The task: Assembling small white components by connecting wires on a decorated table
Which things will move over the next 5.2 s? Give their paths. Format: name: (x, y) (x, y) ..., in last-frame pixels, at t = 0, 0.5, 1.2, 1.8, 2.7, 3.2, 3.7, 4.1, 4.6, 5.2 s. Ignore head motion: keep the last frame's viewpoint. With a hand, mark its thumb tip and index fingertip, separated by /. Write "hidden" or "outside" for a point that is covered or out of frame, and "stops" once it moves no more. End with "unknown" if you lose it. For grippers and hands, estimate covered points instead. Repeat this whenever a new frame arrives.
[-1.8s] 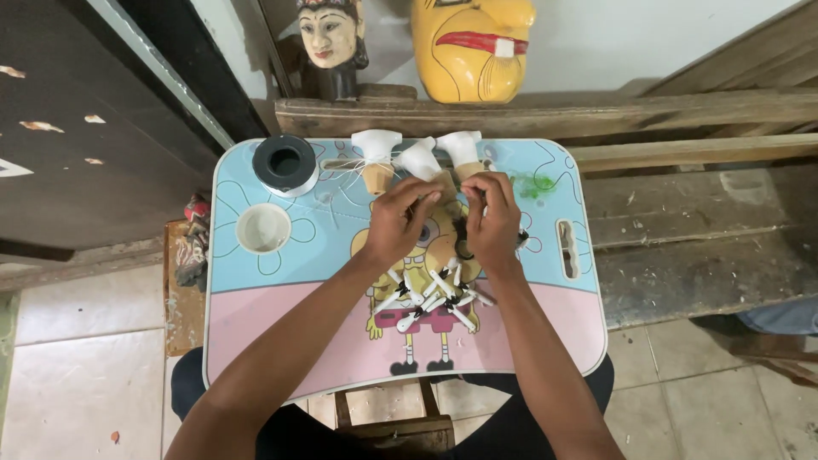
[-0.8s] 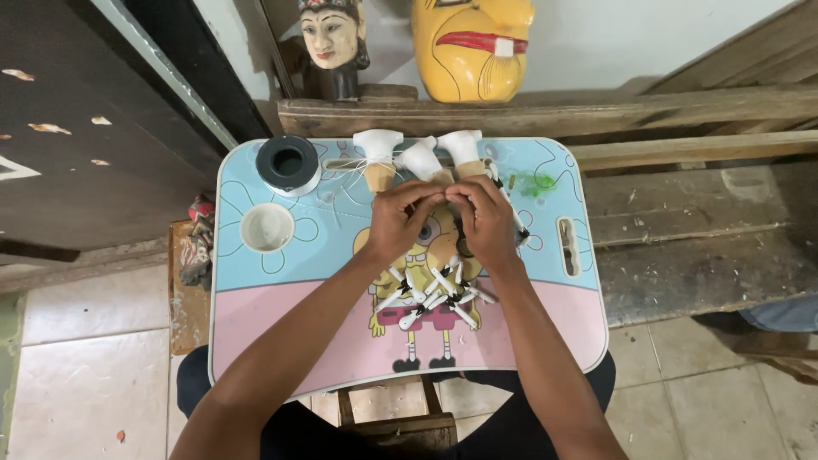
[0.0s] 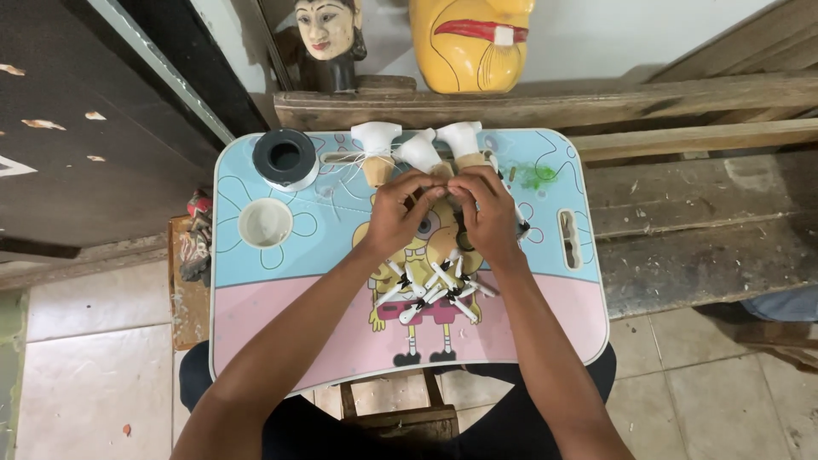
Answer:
small white puppet arm with black band: hidden hidden (435, 278) (461, 187) (446, 192) stops
right hand: (455, 178)/(448, 181) (441, 207)/(446, 199) (433, 274)/(436, 267) (460, 180)/(453, 181) (446, 188)/(446, 181) (446, 185)/(446, 179) (446, 184)/(445, 178) (441, 186)/(441, 178) (447, 183)/(444, 174) (464, 178)/(454, 181)

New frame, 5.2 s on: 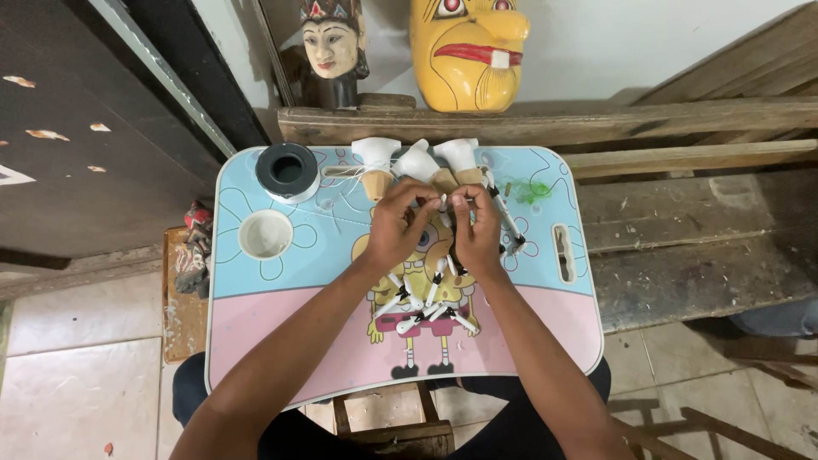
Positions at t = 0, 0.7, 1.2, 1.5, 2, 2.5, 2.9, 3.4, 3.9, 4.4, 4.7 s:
small white puppet arm with black band: (442, 204) (439, 205) (439, 203) (438, 204) (443, 205) (444, 207) (441, 206) (434, 209) stops
thin white string: (447, 194) (448, 194) (448, 193) (447, 193) (452, 196) (452, 196) (449, 195) (440, 185) (396, 171) (391, 170) (427, 165)
left hand: (437, 198)/(439, 195) (439, 200)/(440, 201) (437, 201)/(437, 204) (432, 197)/(436, 202) (443, 205)/(443, 206) (443, 205)/(443, 204) (439, 202)/(441, 202) (434, 199)/(433, 202) (420, 195)/(422, 198) (424, 197)/(426, 203) (427, 196)/(428, 199)
right hand: (462, 193)/(453, 197) (457, 197)/(451, 200) (457, 197)/(451, 204) (451, 204)/(447, 208) (465, 196)/(458, 200) (463, 193)/(457, 199) (462, 195)/(461, 189) (449, 178)/(444, 172) (413, 182)/(409, 172) (405, 181)/(404, 174) (466, 172)/(465, 166)

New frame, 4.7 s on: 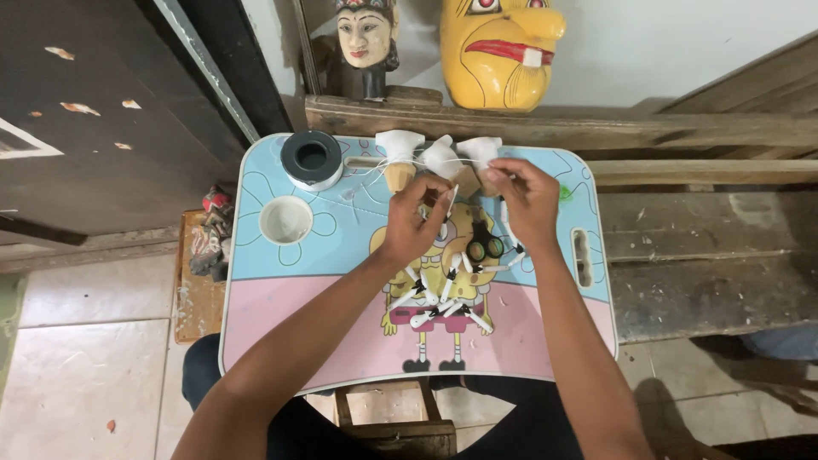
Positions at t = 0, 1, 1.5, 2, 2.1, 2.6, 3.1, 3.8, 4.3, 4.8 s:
thin white string: (450, 161) (467, 179) (468, 182) (469, 181) (468, 181) (467, 184) (465, 189) (467, 195) (469, 194) (463, 198)
left hand: (449, 192)/(450, 195) (449, 187)/(450, 189) (448, 188)/(450, 189) (447, 186)/(448, 188) (447, 186)/(448, 188) (450, 186)/(451, 187) (462, 198)/(463, 200) (462, 198)/(468, 190) (465, 201)/(472, 189) (459, 196)/(467, 192)
right hand: (490, 171)/(489, 165) (491, 189)/(492, 181) (484, 190)/(478, 192) (479, 194)/(476, 193) (480, 194)/(475, 193) (480, 190)/(475, 188) (474, 199)/(469, 194) (473, 198)/(469, 196) (472, 201)/(468, 200) (468, 205)/(466, 203)

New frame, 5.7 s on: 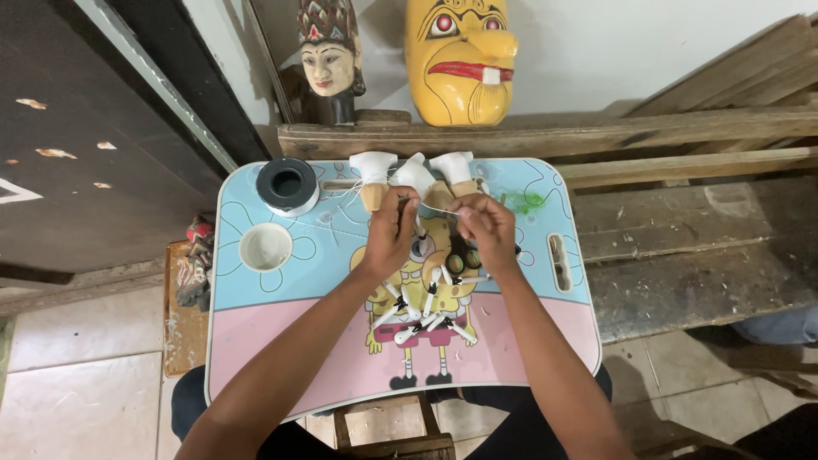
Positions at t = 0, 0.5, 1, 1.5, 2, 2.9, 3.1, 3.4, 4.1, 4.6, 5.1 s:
small white puppet arm with black band: (418, 231) (419, 240) (416, 249) (414, 250) (411, 252) (402, 254) (400, 254) (401, 256) hidden hidden hidden
thin white string: (437, 210) (437, 202) (439, 211) (435, 215) (444, 206) (431, 222) (429, 222) (437, 212) (453, 217) (447, 213) (439, 220)
left hand: (412, 202)/(419, 202) (425, 209)/(431, 204) (432, 218)/(433, 211) (431, 217)/(434, 210) (437, 223)/(439, 212) (428, 212)/(430, 204) (427, 212)/(429, 205) (432, 221)/(435, 214) (444, 231)/(448, 224) (438, 224)/(442, 209) (437, 219)/(439, 211)
right hand: (463, 208)/(468, 223) (462, 211)/(457, 212) (450, 214)/(447, 210) (435, 220)/(437, 213) (440, 223)/(435, 219) (432, 228)/(432, 228) (431, 231)/(432, 229) (443, 218)/(442, 200) (468, 203)/(460, 203) (446, 220)/(455, 202) (444, 225)/(444, 214)

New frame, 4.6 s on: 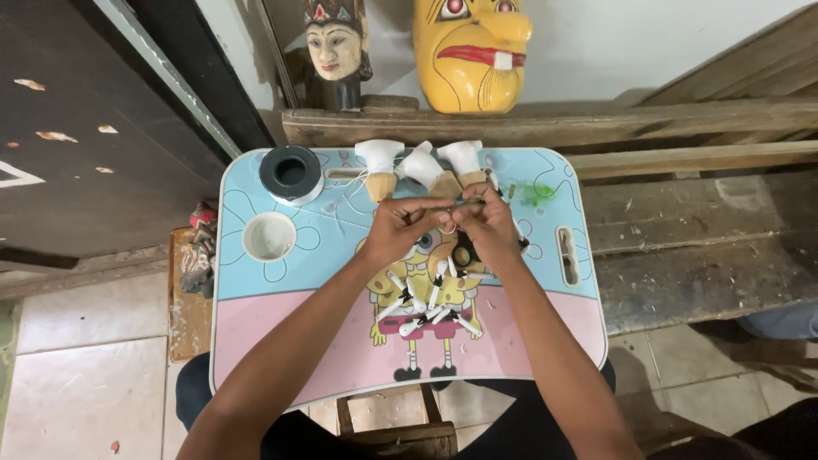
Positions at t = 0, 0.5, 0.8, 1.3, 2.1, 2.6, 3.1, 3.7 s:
thin white string: (455, 206) (447, 213) (443, 206) (441, 203) (439, 200) (433, 208) (443, 204) (443, 205)
left hand: (446, 217)/(450, 202) (445, 213)/(447, 204) (437, 205)/(439, 198) (430, 199)/(437, 195) (429, 200)/(431, 195) (427, 201)/(431, 196) (440, 213)/(444, 207) (439, 210)/(446, 205)
right hand: (453, 213)/(463, 195) (452, 218)/(452, 207) (449, 211)/(446, 205) (448, 209)/(441, 206) (451, 209)/(447, 204) (439, 218)/(434, 215) (450, 214)/(446, 200) (443, 212)/(446, 200)

